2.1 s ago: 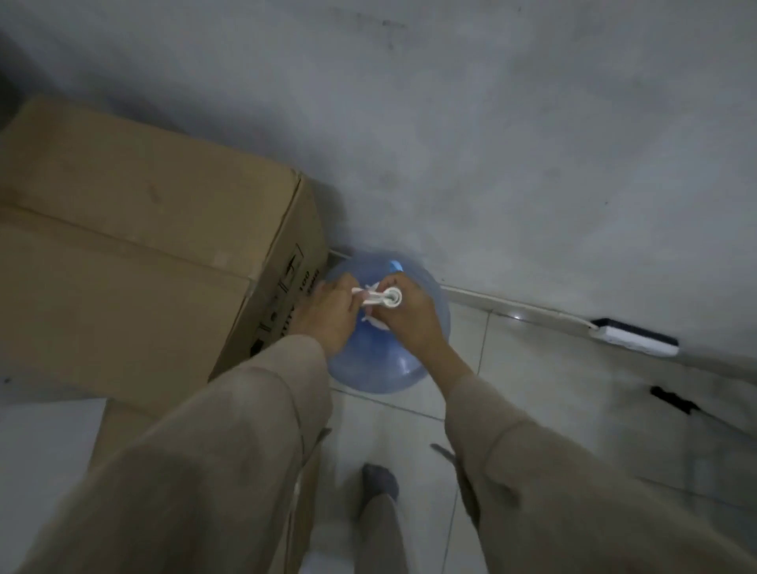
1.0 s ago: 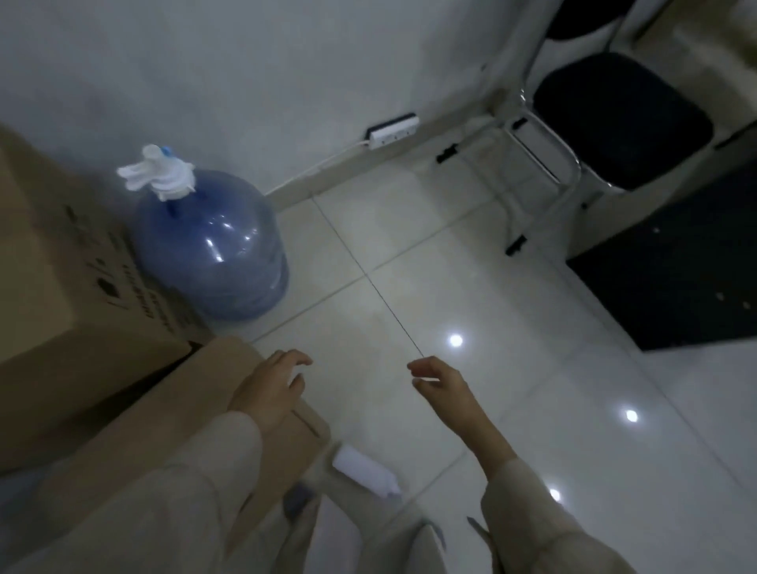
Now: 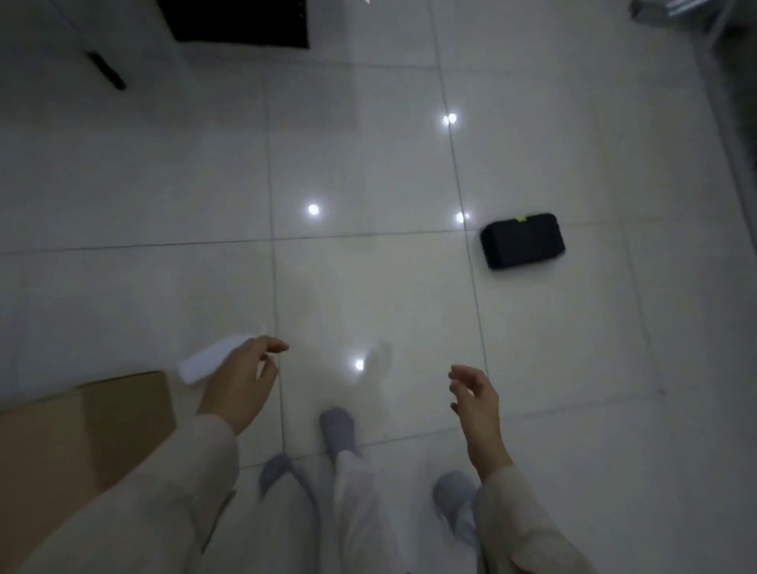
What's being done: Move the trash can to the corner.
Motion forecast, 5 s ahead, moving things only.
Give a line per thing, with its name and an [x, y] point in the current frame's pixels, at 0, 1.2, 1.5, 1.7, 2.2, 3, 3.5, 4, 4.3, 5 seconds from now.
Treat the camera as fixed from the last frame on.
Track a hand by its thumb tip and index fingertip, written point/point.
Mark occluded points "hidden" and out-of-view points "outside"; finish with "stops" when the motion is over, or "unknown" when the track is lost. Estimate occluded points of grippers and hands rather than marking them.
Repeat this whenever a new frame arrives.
small gray trash can: hidden [481, 528] [463, 514] [429, 482] [286, 361] [88, 348] [79, 341] [77, 342] [70, 344] [70, 344]
round gray swing lid: hidden [485, 535] [464, 514] [428, 480] [287, 361] [90, 351] [101, 349] [177, 348] [177, 348] [143, 354]
white pump bottle: [211, 359] [211, 359] [211, 359] [211, 359] [211, 359] [211, 359] [211, 359] [199, 366] [162, 350] [113, 299]
left hand: [276, 363]/[293, 354] [465, 501]/[470, 487] [464, 510]/[456, 483] [431, 481]/[421, 451] [268, 360]/[250, 330] [53, 361]/[43, 343] [57, 351]/[34, 325] [92, 352]/[76, 336] [102, 339]/[104, 323] [104, 359]/[108, 339]
right hand: [458, 391]/[453, 376] [505, 553]/[522, 553] [492, 517]/[490, 514] [453, 482]/[456, 480] [296, 352]/[315, 342] [80, 340]/[109, 328] [198, 332]/[208, 323] [197, 341]/[223, 332] [154, 340]/[167, 321] [119, 321]/[128, 295]

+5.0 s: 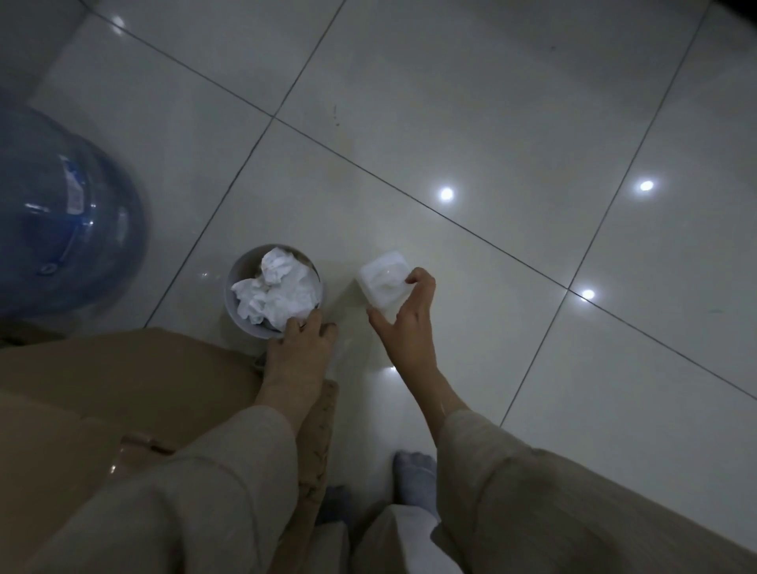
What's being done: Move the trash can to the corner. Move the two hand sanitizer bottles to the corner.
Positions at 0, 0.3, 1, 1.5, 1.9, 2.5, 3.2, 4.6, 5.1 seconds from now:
round gray swing lid: [347, 360] [328, 354] [273, 290] [270, 274] [268, 283] [267, 284] [267, 284] hidden hidden
left hand: [314, 353]/[330, 321] [323, 353]/[337, 324] [230, 269]/[224, 252] [224, 264]/[228, 252] [220, 279]/[230, 261] [174, 285]/[148, 267] outside outside outside
right hand: [367, 313]/[400, 282] [379, 336]/[412, 318] [283, 310]/[302, 255] [302, 287]/[319, 243] [314, 294]/[311, 254] [336, 319]/[339, 269] outside outside outside

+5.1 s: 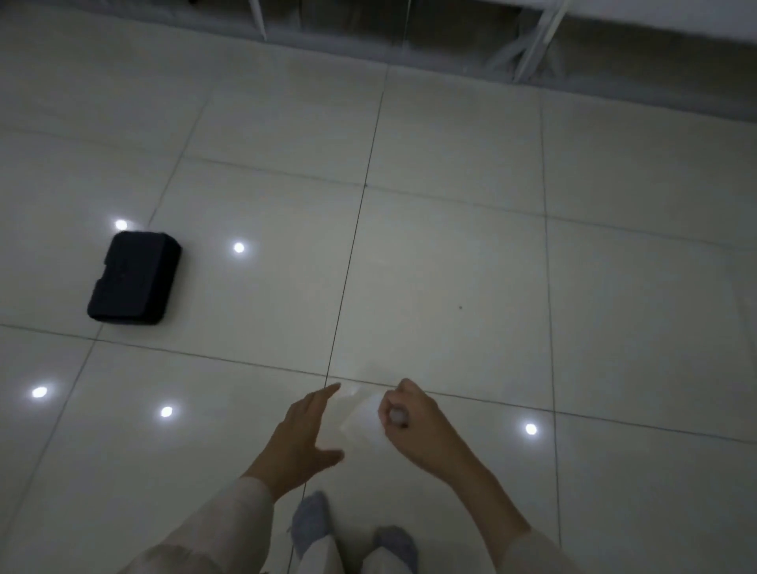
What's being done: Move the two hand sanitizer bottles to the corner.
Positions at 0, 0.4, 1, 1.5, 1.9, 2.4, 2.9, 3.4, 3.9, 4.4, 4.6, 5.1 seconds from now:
pump bottle with orange liquid: [369, 417] hidden hidden hidden hidden outside outside outside outside outside outside hidden
left hand: [347, 448]/[337, 378] outside/[607, 321] unknown

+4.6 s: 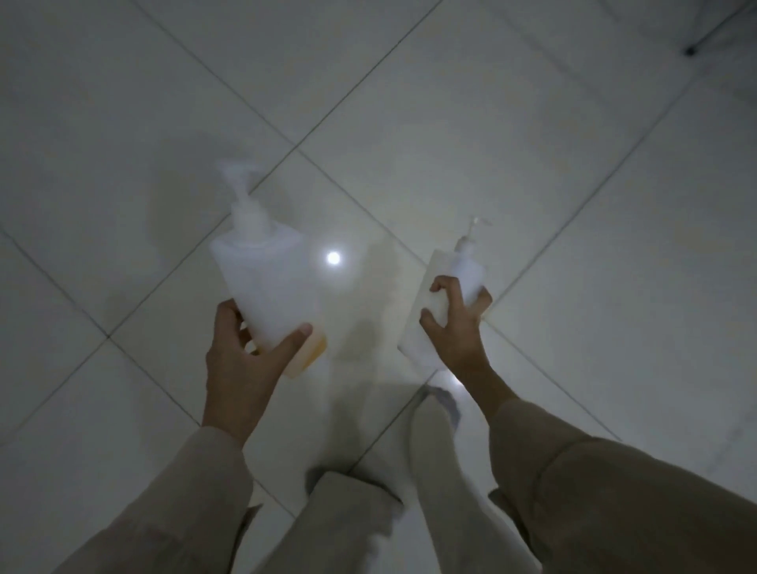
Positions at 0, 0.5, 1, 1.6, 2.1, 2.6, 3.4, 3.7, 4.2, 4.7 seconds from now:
pump bottle with orange liquid: [270, 293] hidden hidden hidden hidden hidden hidden hidden hidden outside
white pump bottle: [442, 308] hidden hidden hidden hidden hidden hidden hidden hidden outside

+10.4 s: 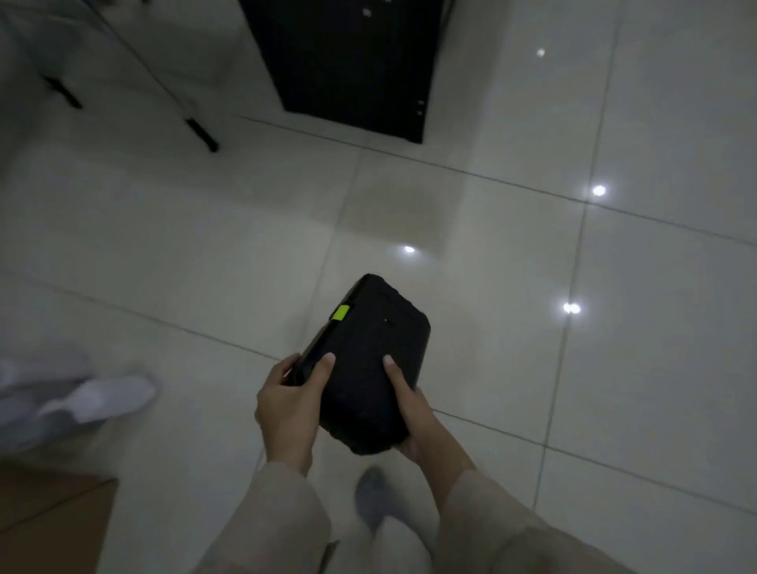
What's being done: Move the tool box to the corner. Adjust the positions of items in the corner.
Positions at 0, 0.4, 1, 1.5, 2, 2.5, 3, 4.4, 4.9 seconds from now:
black toolbox with green latch: [364, 361] [12, 241] outside outside outside [24, 279] outside stops
left hand: [329, 354]/[305, 350] outside outside outside outside [13, 282]/[16, 284] outside outside outside
right hand: [377, 358]/[374, 373] [3, 232]/[102, 211] outside outside outside/[9, 248] [38, 266]/[52, 256] outside outside outside

